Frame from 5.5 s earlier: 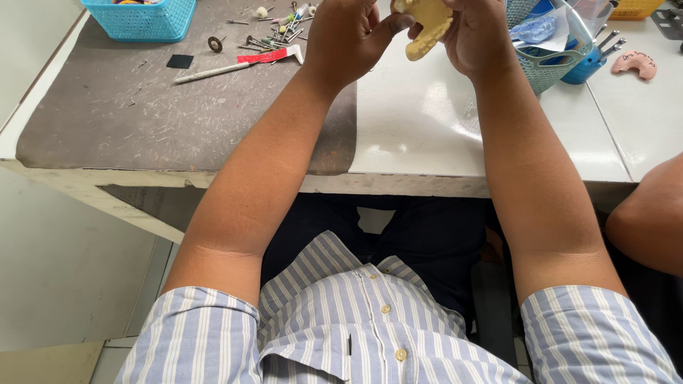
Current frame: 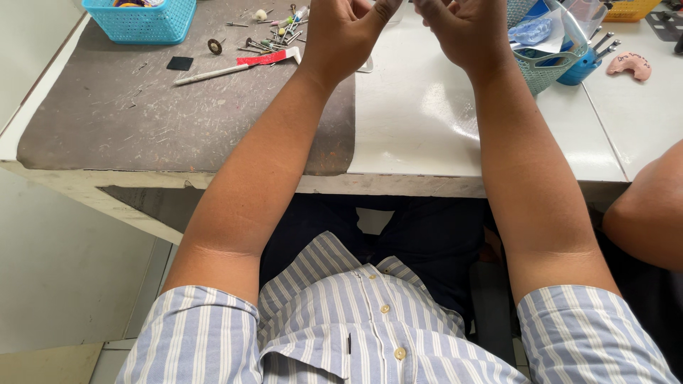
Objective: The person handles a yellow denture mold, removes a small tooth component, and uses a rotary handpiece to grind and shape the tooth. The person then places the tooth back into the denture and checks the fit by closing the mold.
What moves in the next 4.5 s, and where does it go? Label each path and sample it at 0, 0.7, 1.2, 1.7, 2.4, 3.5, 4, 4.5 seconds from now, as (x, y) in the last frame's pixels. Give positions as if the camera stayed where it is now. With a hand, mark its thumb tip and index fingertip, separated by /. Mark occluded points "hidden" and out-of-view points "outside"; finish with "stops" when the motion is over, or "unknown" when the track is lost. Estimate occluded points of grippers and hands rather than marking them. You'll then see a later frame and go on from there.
yellow horseshoe-shaped dental mold: hidden (429, 5) (426, 6) (406, 0) (403, 3) hidden hidden hidden
left hand: (400, 1)/(382, 15) outside/(375, 21) (398, 2)/(387, 2) unknown

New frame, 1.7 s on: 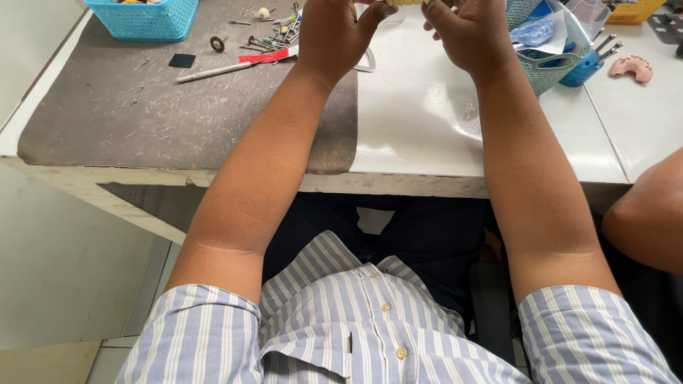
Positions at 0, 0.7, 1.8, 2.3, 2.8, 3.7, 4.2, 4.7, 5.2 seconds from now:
right hand: (429, 1)/outside (423, 6)/(428, 2) outside/(425, 9) outside/(426, 9) outside/(421, 2) outside/(424, 18) (414, 6)/(417, 17) outside/(417, 4) outside/(414, 5)

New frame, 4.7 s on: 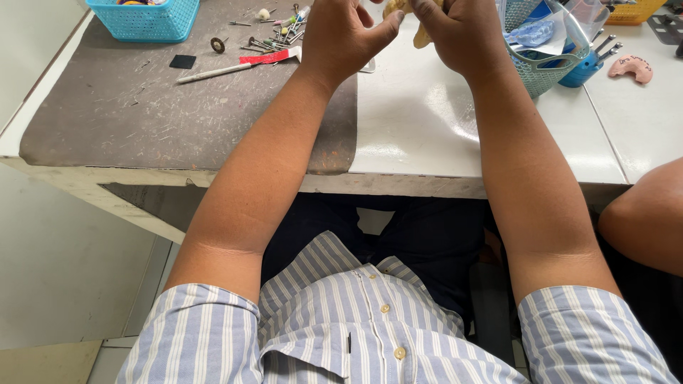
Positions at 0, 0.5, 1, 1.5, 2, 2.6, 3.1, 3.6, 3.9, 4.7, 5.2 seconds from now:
yellow horseshoe-shaped dental mold: (414, 13) (406, 13) (404, 14) (404, 12) (398, 16) (405, 10) (406, 10) (408, 8) (409, 7) (412, 6) (414, 15)
left hand: (401, 20)/(382, 1) (399, 7)/(378, 3) (394, 6)/(381, 9) (390, 9)/(371, 10) (391, 7)/(373, 16) (392, 6)/(384, 8) (388, 9)/(387, 16) (384, 7)/(386, 17) (387, 6)/(384, 22) (396, 3)/(393, 13) (396, 21)/(388, 21)
right hand: outside/(417, 5) outside/(414, 6) outside/(411, 8) outside/(411, 12) outside/(405, 11) outside/(414, 7) outside/(408, 11) outside/(410, 12) outside/(411, 11) outside/(414, 12) (409, 10)/(417, 16)

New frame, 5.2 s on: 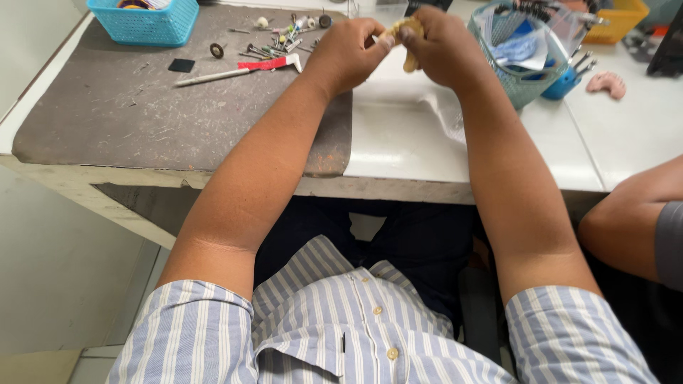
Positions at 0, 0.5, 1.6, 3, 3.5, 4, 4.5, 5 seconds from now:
yellow horseshoe-shaped dental mold: (407, 35) (381, 80) (380, 80) (388, 65) stops
left hand: (391, 40)/(383, 39) (379, 51)/(371, 37) (362, 53)/(360, 37) (384, 35)/(379, 29) (404, 39)/(398, 27) (411, 44)/(405, 27) (370, 249)/(384, 238) (284, 124)/(276, 126)
right hand: (403, 31)/(409, 36) (382, 71)/(390, 71) (379, 72)/(385, 82) (413, 116)/(428, 89) (576, 6)/outside (505, 48)/(515, 44) (428, 135)/(433, 138) (431, 134)/(435, 134)

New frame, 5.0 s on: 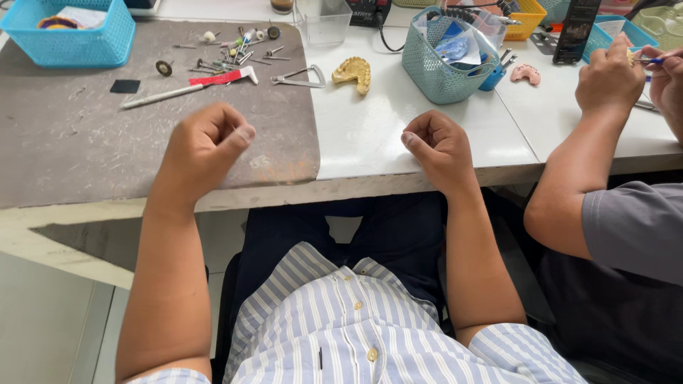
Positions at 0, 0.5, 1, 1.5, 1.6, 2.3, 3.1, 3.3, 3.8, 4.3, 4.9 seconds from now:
yellow horseshoe-shaped dental mold: (353, 73) (353, 73) (353, 71) (356, 66) (354, 73) (383, 93) stops
yellow full-palate denture mold: (630, 58) (630, 58) (630, 58) (630, 58) (630, 58) (423, 36) (361, 85) (343, 89) (328, 98) (326, 81) (318, 100)
small tooth component: hidden hidden hidden hidden hidden hidden hidden hidden hidden (319, 64) (309, 52)
left hand: (257, 138)/(248, 141) (262, 147)/(255, 147) (266, 151)/(257, 146) (265, 155)/(257, 150) (265, 155)/(257, 151) (397, 60)/(398, 12) (348, 81)/(346, 58) (325, 64)/(328, 53) (311, 70)/(314, 67) (317, 69)/(318, 68) (306, 57)/(308, 59)
right hand: (403, 135)/(407, 135) (375, 55)/(394, 40) (356, 83)/(372, 60) (361, 73)/(366, 57) (361, 81)/(366, 67) (463, 92)/(480, 65) (354, 76)/(360, 36) (341, 70)/(341, 43) (331, 80)/(322, 47) (328, 76)/(326, 46) (333, 105)/(320, 84)

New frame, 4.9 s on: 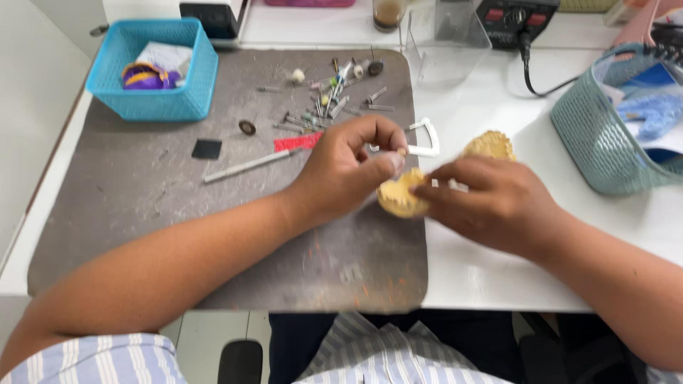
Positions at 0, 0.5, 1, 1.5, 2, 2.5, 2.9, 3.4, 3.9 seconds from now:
yellow full-palate denture mold: (404, 195) (407, 199) (376, 192) (383, 197) stops
small tooth component: (401, 153) (382, 139) (311, 123) (226, 122) (246, 157) (273, 162) (267, 168) (273, 171) (274, 161)
left hand: (397, 164)/(399, 158) (377, 149)/(375, 137) (294, 133)/(297, 122) (217, 129)/(225, 131) (243, 165)/(247, 157) (267, 171)/(268, 165) (264, 177)/(263, 171) (268, 181)/(270, 174) (269, 171)/(273, 165)
right hand: (426, 213)/(412, 193) (443, 223)/(417, 198) (398, 219)/(396, 189) (671, 102)/outside outside (680, 21)/outside outside (682, 4)/outside (651, 72)/(672, 62)

